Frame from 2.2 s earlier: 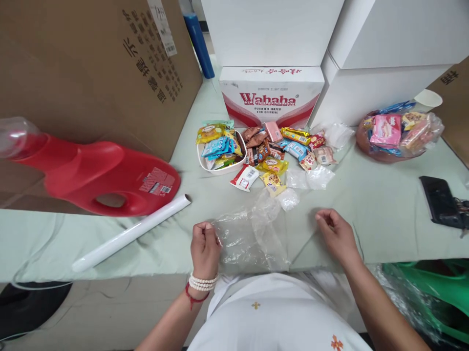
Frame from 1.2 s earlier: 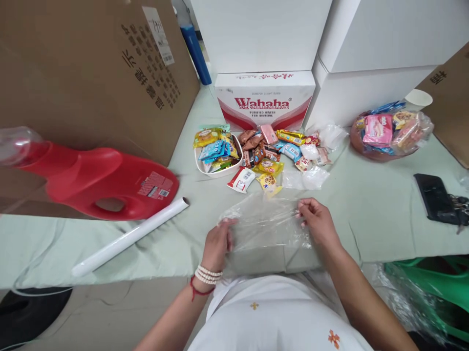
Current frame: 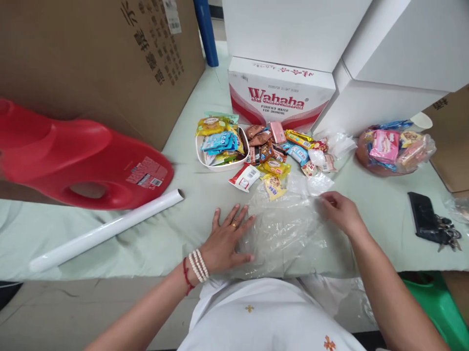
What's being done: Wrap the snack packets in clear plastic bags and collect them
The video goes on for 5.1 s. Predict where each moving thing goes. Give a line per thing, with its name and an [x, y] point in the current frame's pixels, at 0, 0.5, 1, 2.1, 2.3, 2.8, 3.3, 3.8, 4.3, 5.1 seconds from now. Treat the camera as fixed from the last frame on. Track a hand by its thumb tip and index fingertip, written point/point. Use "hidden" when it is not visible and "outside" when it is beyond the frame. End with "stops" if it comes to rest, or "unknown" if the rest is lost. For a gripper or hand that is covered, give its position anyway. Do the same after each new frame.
clear plastic bag: [282, 232] [279, 239] [275, 245] [270, 214] [267, 215] [269, 217] [263, 221] [273, 219] [280, 219] [311, 222]
red and white snack packet: [245, 177] [238, 179] [267, 222] [269, 218] [269, 218] [270, 219] [264, 220] [269, 215] [274, 213] [311, 220]
left hand: [251, 250]/[255, 217] [256, 242]/[251, 212] [248, 227]/[245, 207] [232, 219]/[232, 221] [228, 212]/[224, 203] [252, 224]/[268, 218] [225, 222]/[236, 217] [264, 220]/[266, 221] [270, 215]/[264, 199] [287, 246]/[300, 218]
right hand: [320, 195]/[320, 197] [248, 178]/[240, 176] [276, 229]/[268, 214] [292, 208]/[286, 210] [280, 193]/[279, 187] [271, 187]/[269, 189] [271, 239]/[258, 236] [277, 243]/[264, 241] [294, 221]/[294, 218] [323, 221]/[315, 214]

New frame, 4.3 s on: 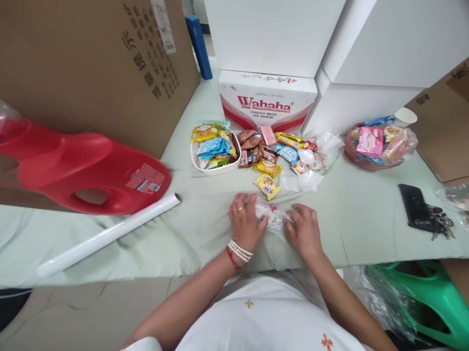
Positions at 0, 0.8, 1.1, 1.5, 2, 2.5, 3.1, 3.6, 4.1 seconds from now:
clear plastic bag: [273, 216] [301, 217] [352, 162] [388, 123] [377, 125] stops
red and white snack packet: [267, 212] [301, 216] [350, 161] [385, 121] [377, 125] stops
clear plastic bag: [311, 181] [311, 181] [311, 181] [311, 181] [311, 181] [304, 186] [273, 211] [276, 209] [274, 238]
clear plastic bag: [290, 181] [290, 181] [290, 181] [290, 181] [290, 181] [297, 187] [275, 205] [292, 212] [292, 212]
left hand: [263, 214]/[257, 198] [278, 240]/[287, 212] [232, 237]/[236, 225] [230, 239]/[236, 229] [229, 237]/[235, 228] [245, 231]/[250, 231] [271, 215]/[262, 220] [254, 223]/[246, 227] [277, 242]/[266, 244]
right hand: [286, 218]/[287, 215] [312, 215]/[305, 209] unknown

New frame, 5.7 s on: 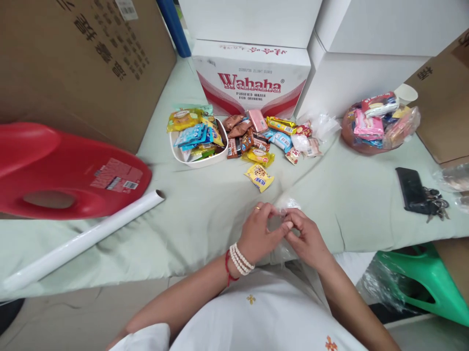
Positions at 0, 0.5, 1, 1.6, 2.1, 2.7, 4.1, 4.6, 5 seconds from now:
clear plastic bag: [284, 234] [276, 231] [277, 222] [256, 229] [248, 227] [240, 224] [250, 224] [245, 203] [248, 207]
translucent yellow snack packet: [259, 156] [259, 156] [259, 156] [259, 156] [259, 156] [259, 156] [259, 156] [259, 156] [252, 216]
left hand: [287, 221]/[277, 220] [261, 210]/[259, 220] [252, 207]/[257, 218] [218, 200]/[212, 209] [212, 234]/[227, 230] [226, 238]/[226, 222] [204, 261]/[228, 240] [208, 213]/[207, 218] [220, 221]/[237, 216]
right hand: [282, 226]/[283, 231] [307, 216]/[310, 214] [272, 211]/[274, 218] [295, 206]/[298, 212] [274, 213]/[275, 218] [263, 227]/[252, 212] [277, 263]/[268, 240] [276, 194]/[276, 198] [247, 186]/[245, 180]

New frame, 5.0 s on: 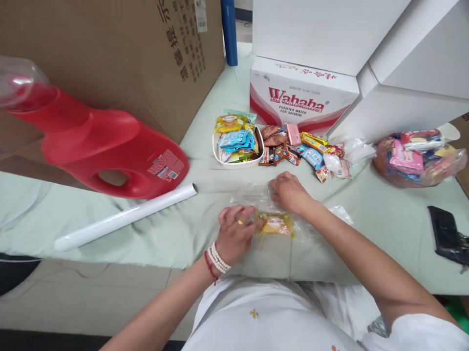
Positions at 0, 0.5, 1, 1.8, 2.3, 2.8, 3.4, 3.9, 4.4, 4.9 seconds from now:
clear plastic bag: [275, 216] [274, 225] [287, 222] [279, 219] [445, 159] [422, 152] [443, 155] stops
translucent yellow snack packet: [275, 225] [273, 226] [279, 218] [278, 223] [442, 158] [421, 151] [443, 154] stops
clear plastic bag: [340, 215] [340, 215] [340, 215] [340, 215] [340, 215] [340, 215] [339, 214] [300, 223] [282, 246] [273, 233]
left hand: [247, 225]/[264, 223] [237, 219]/[243, 211] [270, 222]/[274, 224] [280, 215]/[270, 219] [259, 229]/[250, 227] [257, 234]/[248, 231] [265, 237]/[262, 238] [304, 229]/[297, 233] [275, 227]/[269, 233] [267, 214]/[262, 219]
right hand: [274, 195]/[272, 189] [284, 242]/[263, 236] [283, 246]/[266, 240] [274, 243]/[275, 216] outside/[451, 155] [449, 142]/[445, 148] [341, 225]/[339, 225] [309, 231]/[306, 233] [306, 240]/[307, 233] [279, 252]/[280, 234]

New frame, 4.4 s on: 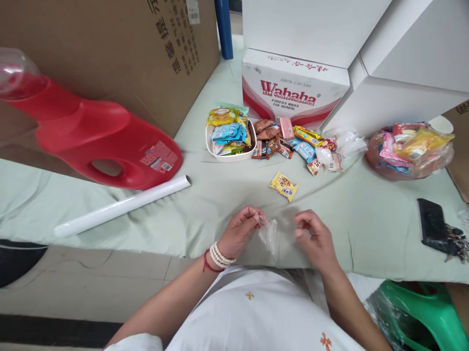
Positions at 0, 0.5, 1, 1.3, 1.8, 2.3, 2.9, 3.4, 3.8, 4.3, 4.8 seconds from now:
clear plastic bag: [269, 234] [262, 222] [267, 214] [269, 210] [271, 214] [283, 209] [275, 209] [290, 216] [272, 224] [262, 222] [270, 219]
left hand: [261, 215]/[257, 221] [254, 204]/[251, 209] [251, 197]/[246, 205] [255, 201]/[248, 208] [267, 209]/[262, 216] [268, 227]/[262, 209] [279, 231]/[271, 217] [270, 215]/[263, 211] [268, 213]/[260, 211] [270, 211]/[265, 214] [260, 210]/[255, 222]
right hand: [292, 228]/[293, 222] [266, 239]/[267, 223] [279, 235]/[280, 228] [275, 222]/[272, 220] [285, 219]/[283, 218] [300, 201]/[297, 201] [281, 219]/[275, 218] [292, 218]/[292, 221] [289, 233]/[284, 231] [268, 228]/[263, 223] [320, 192]/[319, 199]

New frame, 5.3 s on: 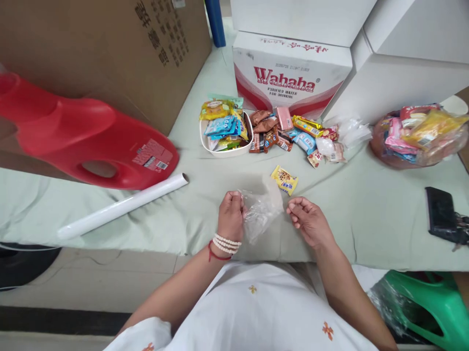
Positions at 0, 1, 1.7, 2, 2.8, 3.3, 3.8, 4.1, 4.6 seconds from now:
clear plastic bag: [262, 210] [252, 205] [252, 201] [254, 196] [245, 195] [255, 208] [261, 229] [274, 223] [272, 226]
left hand: [242, 189]/[241, 201] [235, 193]/[239, 205] [233, 193]/[239, 204] [232, 194]/[237, 206] [216, 189]/[223, 202] [227, 195]/[234, 205] [247, 209]/[243, 204] [254, 196]/[247, 201] [250, 199]/[249, 205]
right hand: [289, 203]/[290, 204] [281, 207]/[281, 212] [268, 207]/[270, 216] [259, 213]/[259, 218] [281, 205]/[286, 207] [268, 201]/[271, 202] [285, 202]/[290, 205] [304, 215]/[306, 220] [295, 201]/[290, 205]

